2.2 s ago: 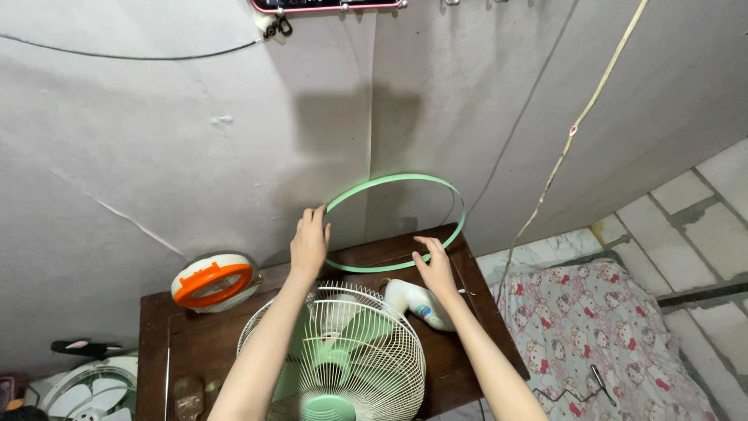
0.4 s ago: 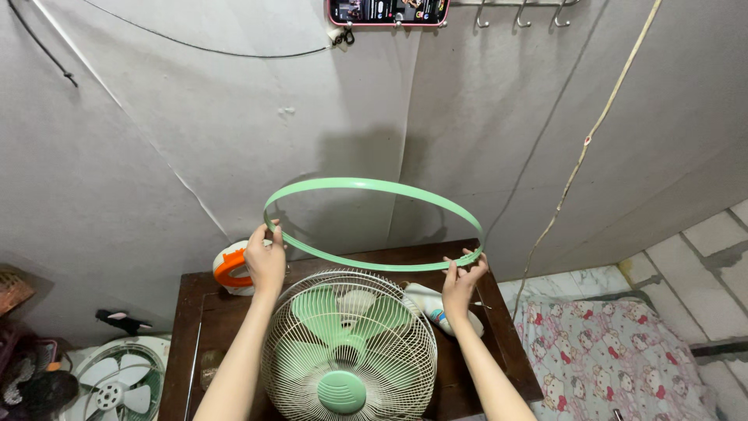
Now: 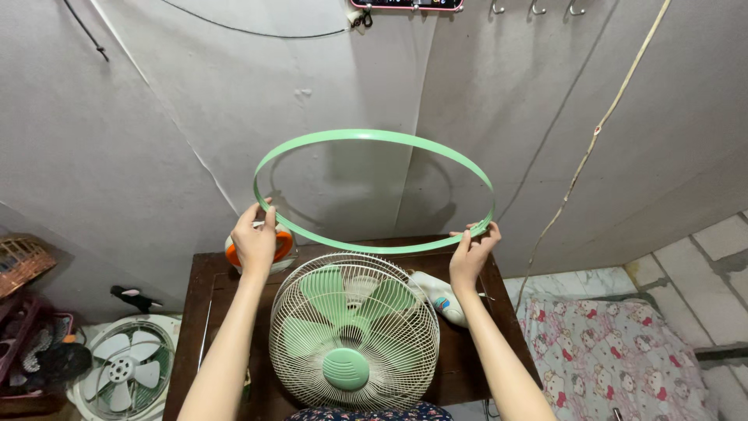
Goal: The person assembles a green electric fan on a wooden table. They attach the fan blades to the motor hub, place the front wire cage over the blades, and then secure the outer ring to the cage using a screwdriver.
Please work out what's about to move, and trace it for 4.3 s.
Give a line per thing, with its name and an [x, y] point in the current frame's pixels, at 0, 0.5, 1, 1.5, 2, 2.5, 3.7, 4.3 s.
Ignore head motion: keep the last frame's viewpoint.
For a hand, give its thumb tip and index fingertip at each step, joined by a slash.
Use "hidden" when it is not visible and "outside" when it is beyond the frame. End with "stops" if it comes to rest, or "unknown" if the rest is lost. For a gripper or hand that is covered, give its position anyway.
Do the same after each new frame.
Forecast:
green plastic fan ring: [374, 192] [345, 170] [332, 226] [331, 269] [334, 273] [354, 310] [368, 358] [363, 356]
left hand: [273, 209]/[267, 198] [235, 212]/[231, 204] [240, 283]/[234, 270] [247, 331]/[243, 319] [251, 336]/[246, 324] [268, 354]/[266, 350] [355, 302]/[354, 283] [335, 293]/[337, 279]
right hand: [466, 233]/[485, 219] [456, 223]/[476, 204] [437, 245]/[453, 223] [428, 265]/[435, 246] [435, 275]/[441, 254] [438, 286]/[442, 265] [396, 305]/[396, 289] [386, 305]/[383, 290]

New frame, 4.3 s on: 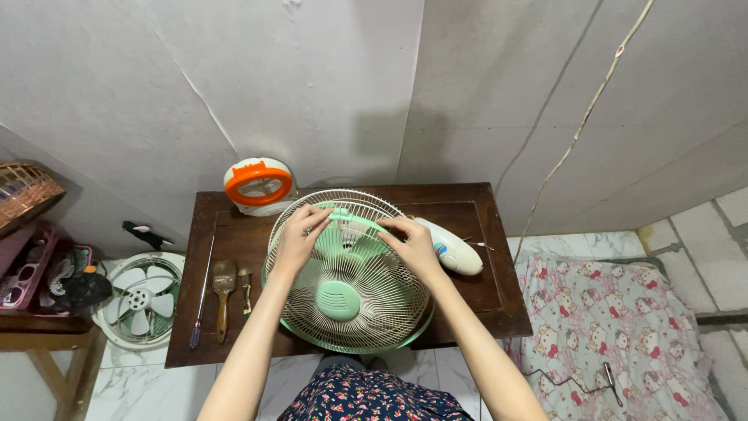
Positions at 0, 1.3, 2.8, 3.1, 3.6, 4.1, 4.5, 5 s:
green plastic fan ring: [354, 282] [359, 283] [346, 271] [345, 275] [344, 274] [338, 267] [337, 271] [341, 267]
left hand: [330, 221]/[332, 208] [357, 224]/[351, 203] [357, 223]/[352, 199] [340, 226]/[331, 197] [275, 269]/[265, 255] [278, 260]/[274, 247] stops
right hand: [380, 235]/[378, 221] [403, 234]/[404, 225] [373, 272]/[397, 219] [373, 269]/[397, 220] [372, 264]/[392, 219] [362, 258]/[386, 212] [366, 263]/[395, 218] [375, 253]/[404, 214]

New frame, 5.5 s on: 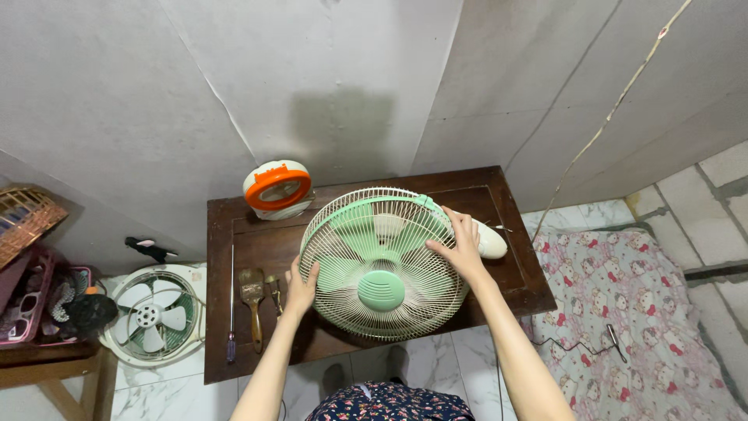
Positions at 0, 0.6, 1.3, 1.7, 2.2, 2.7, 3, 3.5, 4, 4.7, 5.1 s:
left hand: [318, 265]/[298, 255] [317, 265]/[299, 255] [317, 264]/[297, 257] [316, 263]/[295, 256] [312, 259]/[296, 253] [298, 247]/[300, 237] [298, 243]/[303, 236] [300, 241]/[302, 236] [301, 239]/[301, 235] [301, 241]/[303, 239] [305, 244]/[306, 239]
right hand: [424, 247]/[444, 209] [422, 242]/[442, 209] [436, 210]/[437, 203] [434, 203]/[436, 203] stops

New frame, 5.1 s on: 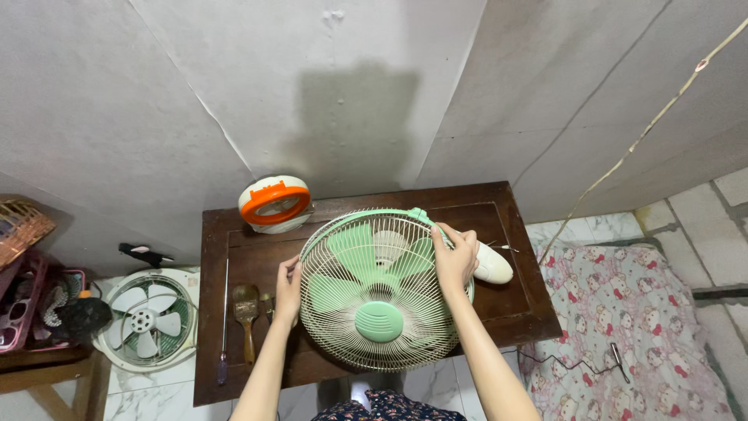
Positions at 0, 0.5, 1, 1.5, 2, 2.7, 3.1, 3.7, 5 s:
left hand: [299, 264]/[300, 258] [298, 266]/[299, 258] [297, 263]/[296, 253] [301, 257]/[301, 246] [304, 247]/[306, 240] [299, 256]/[301, 248] [294, 264]/[300, 259] stops
right hand: [432, 229]/[438, 226] [432, 231]/[437, 227] [432, 228]/[437, 225] [431, 227]/[437, 225] [433, 228]/[438, 225] [434, 228]/[441, 224] [435, 231]/[441, 226] [410, 270]/[442, 225] [413, 255]/[440, 221]

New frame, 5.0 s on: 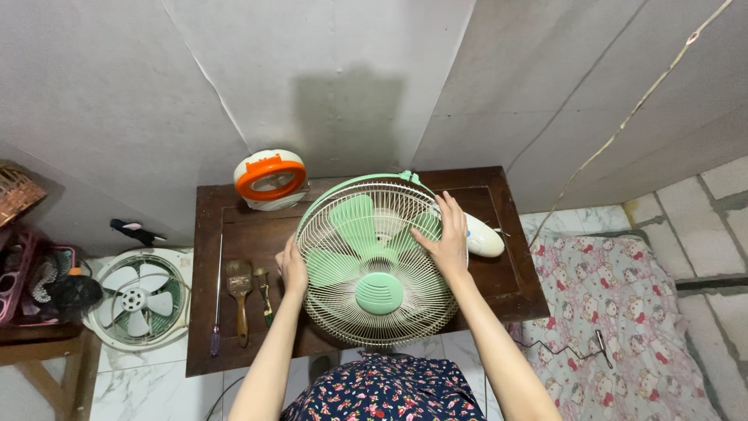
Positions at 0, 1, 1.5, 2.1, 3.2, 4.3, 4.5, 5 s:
left hand: [292, 245]/[295, 235] [290, 246]/[293, 237] [290, 246]/[293, 237] [293, 244]/[296, 234] [296, 240]/[298, 230] [288, 239]/[302, 237] [286, 236]/[298, 233] [256, 250]/[260, 240]
right hand: [411, 230]/[439, 197] [410, 233]/[443, 200] [411, 232]/[443, 200] [410, 232]/[441, 198] [412, 235]/[440, 198] [413, 225]/[436, 193] [414, 221]/[434, 192] [358, 211]/[371, 175]

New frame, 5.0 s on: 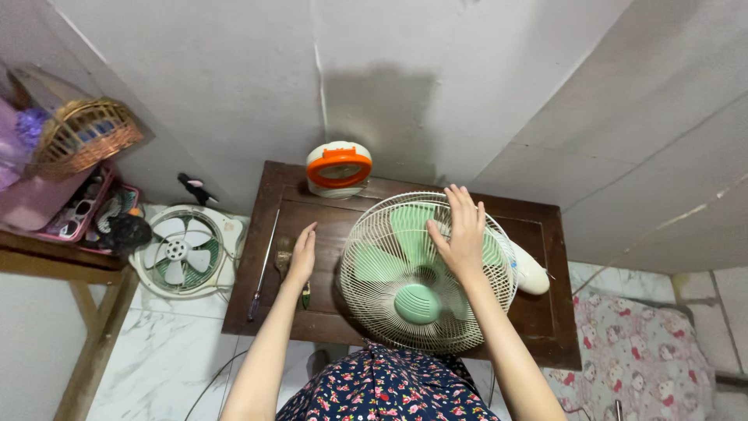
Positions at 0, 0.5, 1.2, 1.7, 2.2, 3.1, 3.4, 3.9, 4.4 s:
long screwdriver with purple handle: [264, 265] [262, 256] [263, 277] [273, 245] [325, 206] [462, 215] [500, 238] [531, 258] [516, 261]
left hand: [312, 232]/[316, 223] [262, 271]/[253, 256] [263, 295]/[256, 287] [265, 285]/[261, 275] [303, 263]/[300, 248] [411, 240]/[411, 222] [430, 221]/[434, 203] [468, 202]/[468, 191] [452, 199]/[447, 192]
right hand: [429, 220]/[450, 189] [324, 244]/[319, 209] [321, 252]/[310, 219] [319, 242]/[310, 213] [344, 210]/[350, 191] [477, 197]/[470, 198] [509, 215]/[504, 218] [532, 233]/[530, 235] [511, 237]/[513, 240]

